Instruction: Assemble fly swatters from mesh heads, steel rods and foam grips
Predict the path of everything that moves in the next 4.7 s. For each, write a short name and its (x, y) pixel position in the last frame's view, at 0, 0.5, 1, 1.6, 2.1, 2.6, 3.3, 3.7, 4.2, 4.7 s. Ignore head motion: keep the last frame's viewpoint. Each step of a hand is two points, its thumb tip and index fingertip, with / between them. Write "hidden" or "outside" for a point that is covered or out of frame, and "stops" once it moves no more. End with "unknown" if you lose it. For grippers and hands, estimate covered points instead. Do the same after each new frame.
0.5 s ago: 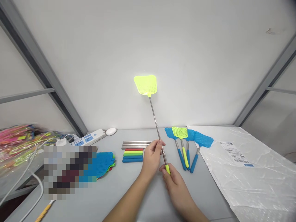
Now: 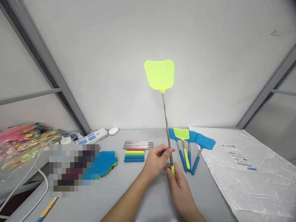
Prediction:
lime green fly swatter: (166, 118) (161, 128) (160, 123) (157, 130) (158, 137) (164, 146) (162, 154) (169, 154) (191, 146) (199, 152)
left hand: (172, 148)/(175, 151) (165, 138)/(168, 141) (164, 140)/(169, 141) (159, 135)/(165, 138) (157, 132)/(164, 130) (166, 136)/(172, 138) (159, 135)/(161, 134) (173, 146)/(177, 151) (198, 179)/(195, 164) (191, 172)/(195, 170)
right hand: (167, 169)/(165, 173) (166, 167)/(162, 171) (166, 165)/(168, 176) (165, 167)/(166, 178) (166, 167)/(166, 177) (167, 167)/(166, 177) (165, 169)/(165, 178) (168, 164)/(164, 172) (193, 149)/(192, 151) (194, 156)/(197, 148)

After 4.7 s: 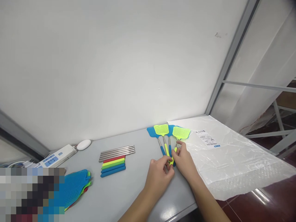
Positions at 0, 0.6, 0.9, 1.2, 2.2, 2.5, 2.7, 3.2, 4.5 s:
telescopic steel rod: (117, 149) (117, 149) (117, 149) (117, 149) (117, 149) (117, 149) (117, 149) (116, 152) (150, 182)
left hand: (171, 166)/(174, 164) (175, 167)/(168, 148) (173, 170)/(166, 150) (172, 168)/(167, 150) (144, 154)/(142, 149) (111, 172)/(113, 170) (116, 181)/(118, 177) (115, 175)/(114, 174) (112, 139)/(112, 143)
right hand: (174, 150)/(175, 142) (176, 143)/(176, 141) (175, 146)/(175, 143) (175, 146)/(175, 144) (155, 162)/(157, 162) (139, 176)/(144, 171) (129, 155)/(133, 156) (127, 148)/(128, 150) (157, 156)/(153, 161)

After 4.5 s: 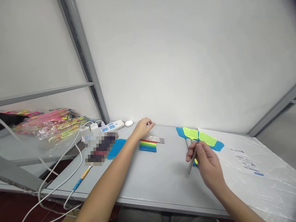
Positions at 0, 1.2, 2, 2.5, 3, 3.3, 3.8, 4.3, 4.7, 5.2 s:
telescopic steel rod: (192, 158) (179, 150) (181, 149) (181, 149) (180, 148) (175, 155) (165, 149) (163, 149) (161, 156) (162, 155)
blue foam grip: (148, 150) (152, 154) (156, 150) (155, 151) (155, 149) (160, 156) (155, 150) (151, 143) (150, 150) (154, 152)
left hand: (154, 123)/(153, 126) (157, 159)/(154, 154) (158, 152)/(156, 150) (161, 154)/(158, 152) (159, 151)/(158, 149) (164, 159)/(161, 156) (156, 149)/(156, 146) (145, 138)/(153, 135) (138, 134)/(157, 142) (159, 147)/(160, 150)
right hand: (197, 146)/(191, 149) (175, 151)/(171, 153) (179, 150)/(175, 149) (179, 149)/(175, 149) (178, 149)/(173, 149) (170, 155)/(166, 156) (176, 151)/(176, 151) (177, 154)/(175, 155) (175, 158)/(172, 159) (172, 157)/(170, 159)

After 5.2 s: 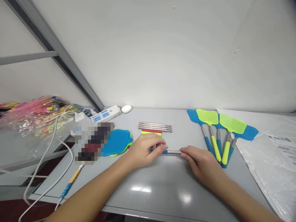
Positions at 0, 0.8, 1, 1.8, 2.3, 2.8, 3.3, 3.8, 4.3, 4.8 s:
telescopic steel rod: (169, 152) (168, 152) (166, 148) (166, 148) (166, 148) (166, 148) (164, 147) (164, 150) (229, 185) (221, 195)
blue foam grip: (157, 151) (153, 154) (153, 148) (153, 148) (153, 148) (153, 148) (146, 149) (162, 149) (268, 183) (264, 213)
blue mesh swatter head: (117, 142) (117, 142) (117, 142) (117, 142) (117, 142) (117, 142) (120, 145) (119, 157) (172, 169) (172, 163)
left hand: (164, 147)/(165, 148) (168, 187)/(171, 175) (165, 188)/(167, 169) (167, 185)/(167, 162) (166, 186)/(166, 164) (115, 160)/(117, 144) (111, 162)/(119, 147) (101, 176)/(112, 169) (172, 192)/(178, 197) (183, 188)/(189, 168)
right hand: (184, 155)/(180, 156) (181, 156)/(179, 145) (180, 189)/(179, 165) unknown

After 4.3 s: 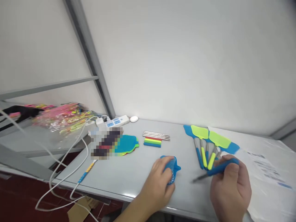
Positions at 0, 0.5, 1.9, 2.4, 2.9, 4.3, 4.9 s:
telescopic steel rod: (207, 175) (204, 189) (200, 179) (197, 178) (188, 183) (168, 167) (175, 177)
blue foam grip: (224, 166) (229, 195) (225, 189) (222, 191) (206, 209) (179, 173) (187, 190)
blue mesh swatter head: (169, 168) (169, 165) (165, 164) (164, 161) (161, 137) (144, 150) (147, 153)
left hand: (168, 181)/(172, 183) (176, 180)/(182, 165) (171, 177)/(180, 165) (173, 178)/(180, 164) (157, 155)/(168, 153) (147, 161)/(146, 159) (163, 167)/(170, 163)
right hand: (231, 164)/(223, 160) (247, 190)/(236, 194) (239, 182)/(227, 187) (227, 181)/(213, 186) (205, 208)/(196, 196) (180, 174)/(177, 172) (178, 183)/(175, 178)

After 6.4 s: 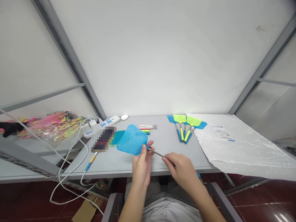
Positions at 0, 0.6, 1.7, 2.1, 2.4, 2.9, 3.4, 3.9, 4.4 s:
telescopic steel rod: (159, 154) (151, 143) (142, 127) (136, 129) (133, 123) (126, 110) (131, 101) (142, 122) (166, 144)
blue mesh swatter head: (133, 140) (117, 125) (94, 97) (79, 95) (74, 92) (59, 57) (80, 45) (76, 90) (91, 119)
left hand: (144, 144)/(149, 143) (136, 132)/(143, 135) (136, 122)/(144, 124) (134, 124)/(141, 128) (152, 131)/(160, 136) (141, 118)/(150, 121) (138, 105)/(146, 113) (110, 105)/(117, 108) (124, 130)/(133, 132)
right hand: (166, 159)/(166, 164) (164, 152)/(163, 155) (168, 146)/(167, 150) (172, 150)/(171, 152) (169, 146)/(168, 147) (170, 145)/(169, 148) (174, 144)/(171, 146) (197, 148)/(194, 146) (190, 153)/(189, 153)

